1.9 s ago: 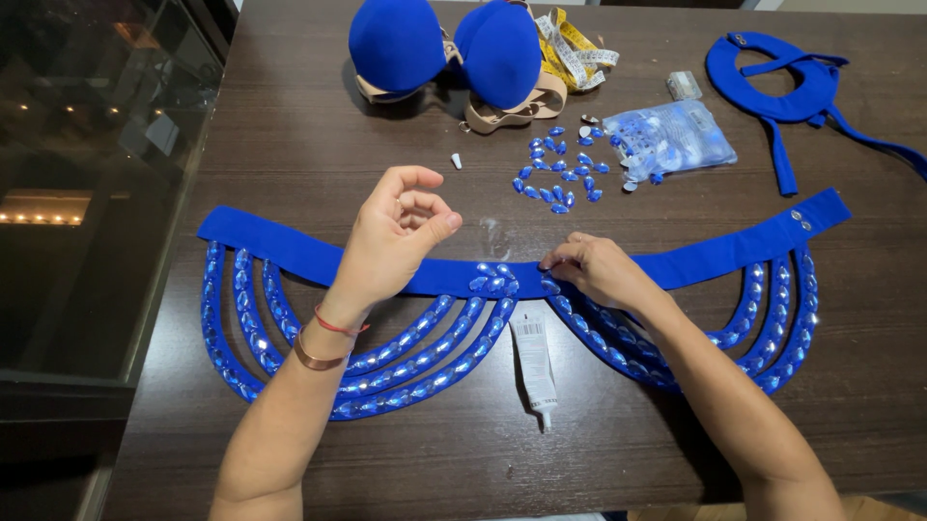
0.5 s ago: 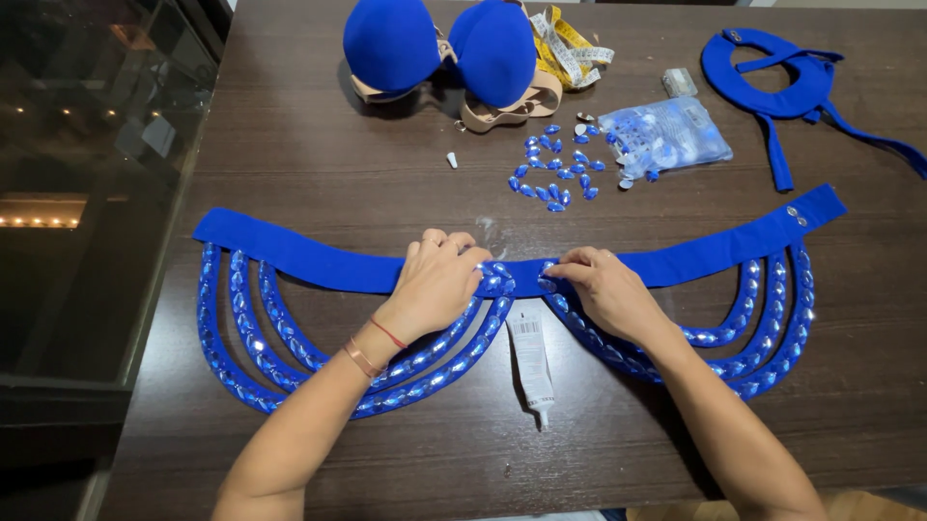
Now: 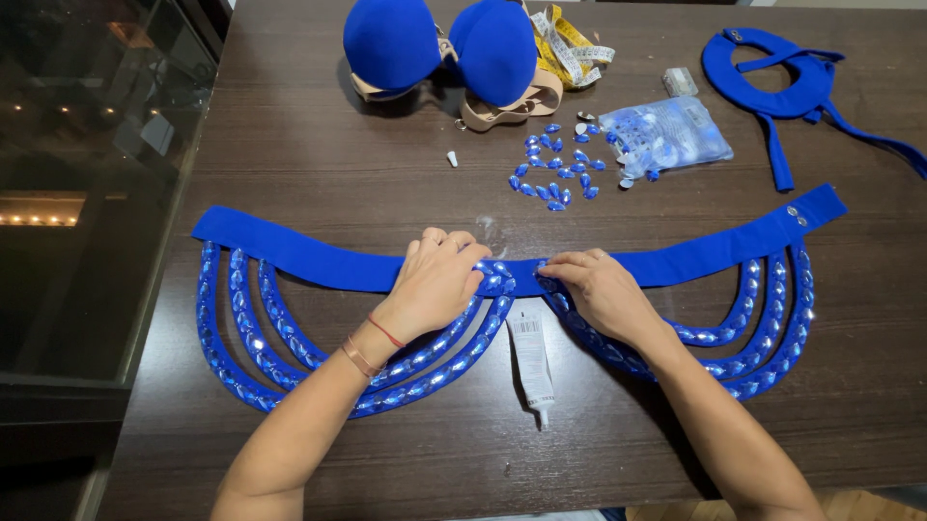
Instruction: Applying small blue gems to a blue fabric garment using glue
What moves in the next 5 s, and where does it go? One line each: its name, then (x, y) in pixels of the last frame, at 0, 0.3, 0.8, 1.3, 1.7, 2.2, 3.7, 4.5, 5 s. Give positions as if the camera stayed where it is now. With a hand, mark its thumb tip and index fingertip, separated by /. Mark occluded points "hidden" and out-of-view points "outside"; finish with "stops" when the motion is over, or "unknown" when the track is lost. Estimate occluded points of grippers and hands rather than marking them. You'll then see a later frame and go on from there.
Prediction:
left hand: (478, 275)/(485, 254) (477, 276)/(484, 256) (478, 283)/(497, 268) (453, 278)/(473, 275) (460, 276)/(481, 274) (458, 271)/(484, 270) (460, 273)/(482, 273) (450, 260)/(464, 260) (446, 255)/(460, 256)
right hand: (561, 278)/(543, 275) (559, 277)/(542, 274) (561, 273)/(544, 265) (539, 272)/(504, 270) (541, 275)/(512, 271) (527, 271)/(512, 264) (506, 271)/(504, 265) (570, 265)/(551, 257) (570, 276)/(539, 270)

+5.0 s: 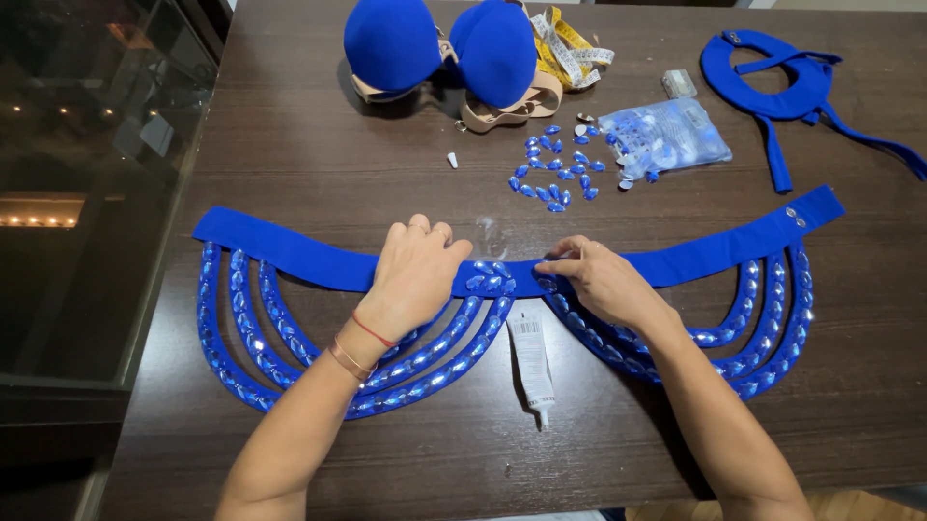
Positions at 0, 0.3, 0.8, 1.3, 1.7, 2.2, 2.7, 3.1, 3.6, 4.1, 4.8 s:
blue teardrop gem: (556, 207) (556, 207) (556, 207) (561, 198) (563, 192) (571, 274) (566, 281) stops
right hand: (571, 276)/(540, 271) (570, 279)/(543, 272) (571, 230)/(560, 217) (555, 192)/(552, 184) (563, 194)/(563, 183) (580, 276)/(577, 264) (573, 288)/(578, 280) (580, 288)/(579, 278) (572, 288)/(573, 279) (571, 287)/(570, 274) (588, 203)/(597, 189)

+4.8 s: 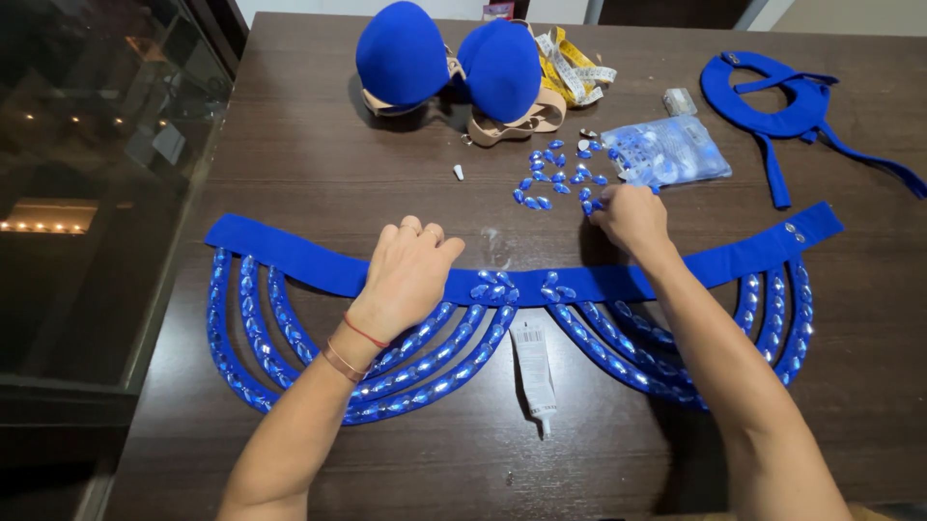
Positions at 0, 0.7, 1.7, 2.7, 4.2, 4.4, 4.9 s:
blue teardrop gem: hidden hidden hidden (586, 148) (565, 277) stops
left hand: (440, 256)/(452, 257) (415, 240)/(431, 231) stops
right hand: (590, 217)/(599, 203) (595, 223)/(594, 216) (571, 185)/(576, 176) (597, 152)/(583, 135) (567, 281)/(565, 272) stops

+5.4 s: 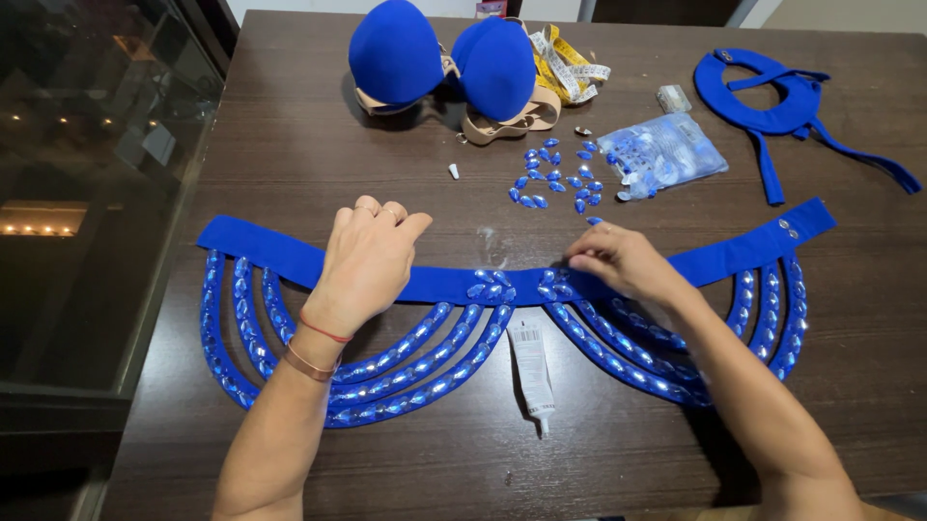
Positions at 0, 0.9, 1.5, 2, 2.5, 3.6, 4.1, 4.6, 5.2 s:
blue teardrop gem: (595, 200) (595, 200) (595, 200) (595, 200) (595, 200) (591, 203) (597, 211) (612, 237) (584, 284)
right hand: (570, 262)/(568, 257) (560, 272)/(557, 262) (565, 276)/(561, 267) (564, 280)/(557, 269) (605, 213)/(606, 199) (589, 213)/(590, 192) (597, 219)/(603, 208) (608, 242)/(607, 230) (587, 287)/(590, 281)

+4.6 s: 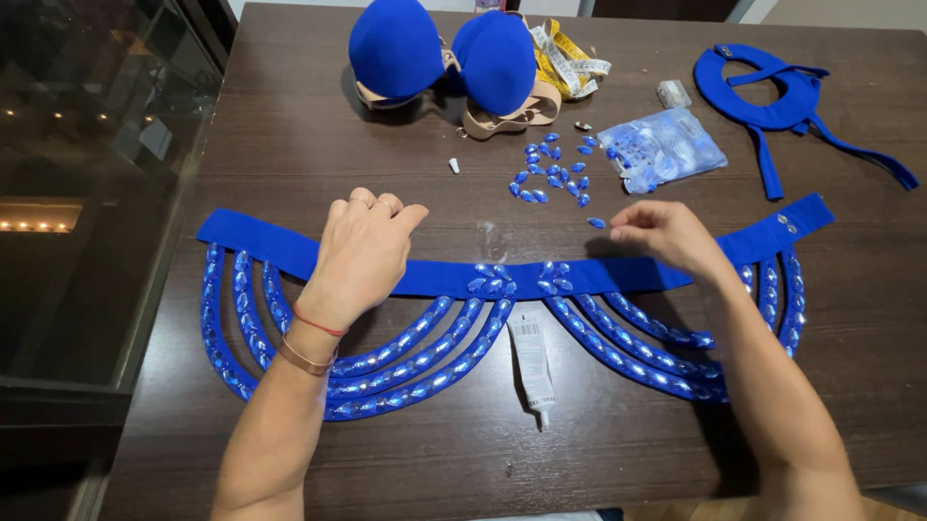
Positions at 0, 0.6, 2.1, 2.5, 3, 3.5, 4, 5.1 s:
blue teardrop gem: (613, 232) (585, 279) (592, 270) (578, 281) stops
blue teardrop gem: (595, 223) (595, 223) (595, 223) (595, 223) (595, 223) (595, 223) (592, 222) (578, 266)
right hand: (608, 237)/(608, 225) (587, 282)/(590, 276) (591, 269)/(591, 273) (583, 288)/(583, 280) (580, 288)/(583, 280) (604, 233)/(608, 222) (592, 231)/(601, 223) (580, 265)/(575, 261)

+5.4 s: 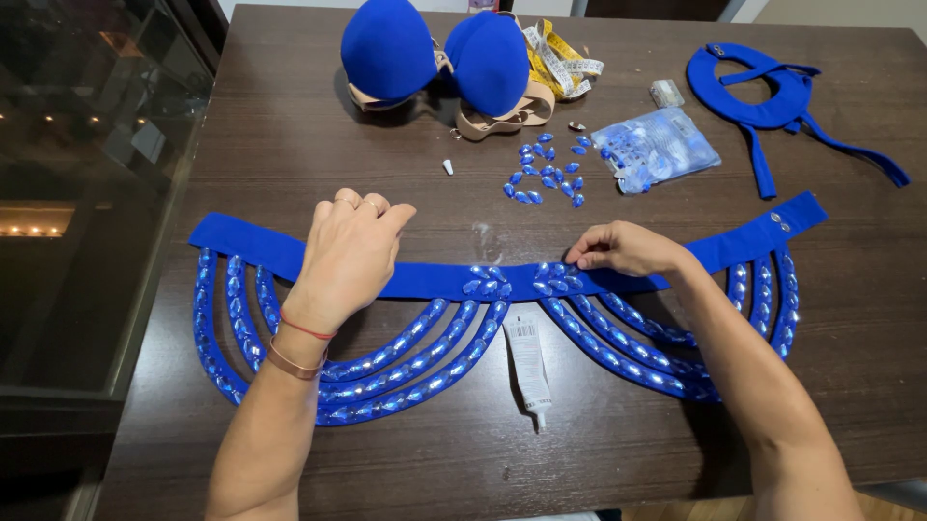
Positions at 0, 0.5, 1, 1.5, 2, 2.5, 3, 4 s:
right hand: (574, 269)/(570, 264) (561, 273)/(556, 257) (572, 262)/(566, 252) (576, 273)/(569, 262) (563, 265)/(558, 258) (560, 268)/(555, 261) (576, 274)/(568, 262) (581, 290)/(582, 281)

